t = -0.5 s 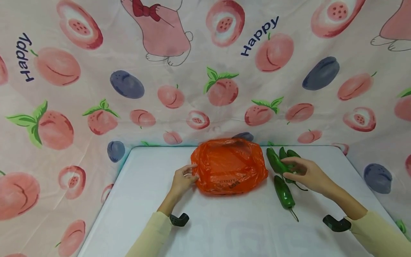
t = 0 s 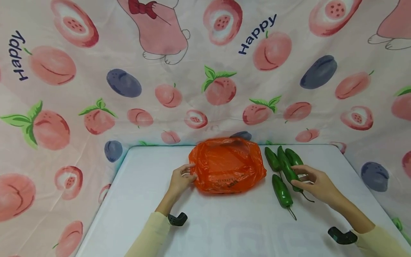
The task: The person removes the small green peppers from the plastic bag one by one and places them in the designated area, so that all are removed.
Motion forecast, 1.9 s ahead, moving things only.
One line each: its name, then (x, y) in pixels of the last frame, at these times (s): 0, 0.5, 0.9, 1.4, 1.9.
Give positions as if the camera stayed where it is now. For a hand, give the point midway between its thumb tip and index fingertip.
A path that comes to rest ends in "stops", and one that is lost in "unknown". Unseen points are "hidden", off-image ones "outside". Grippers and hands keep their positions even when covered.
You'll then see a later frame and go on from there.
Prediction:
small green pepper: (290, 173) (293, 184) (292, 186) stops
right hand: (291, 174) (292, 181) (291, 183) stops

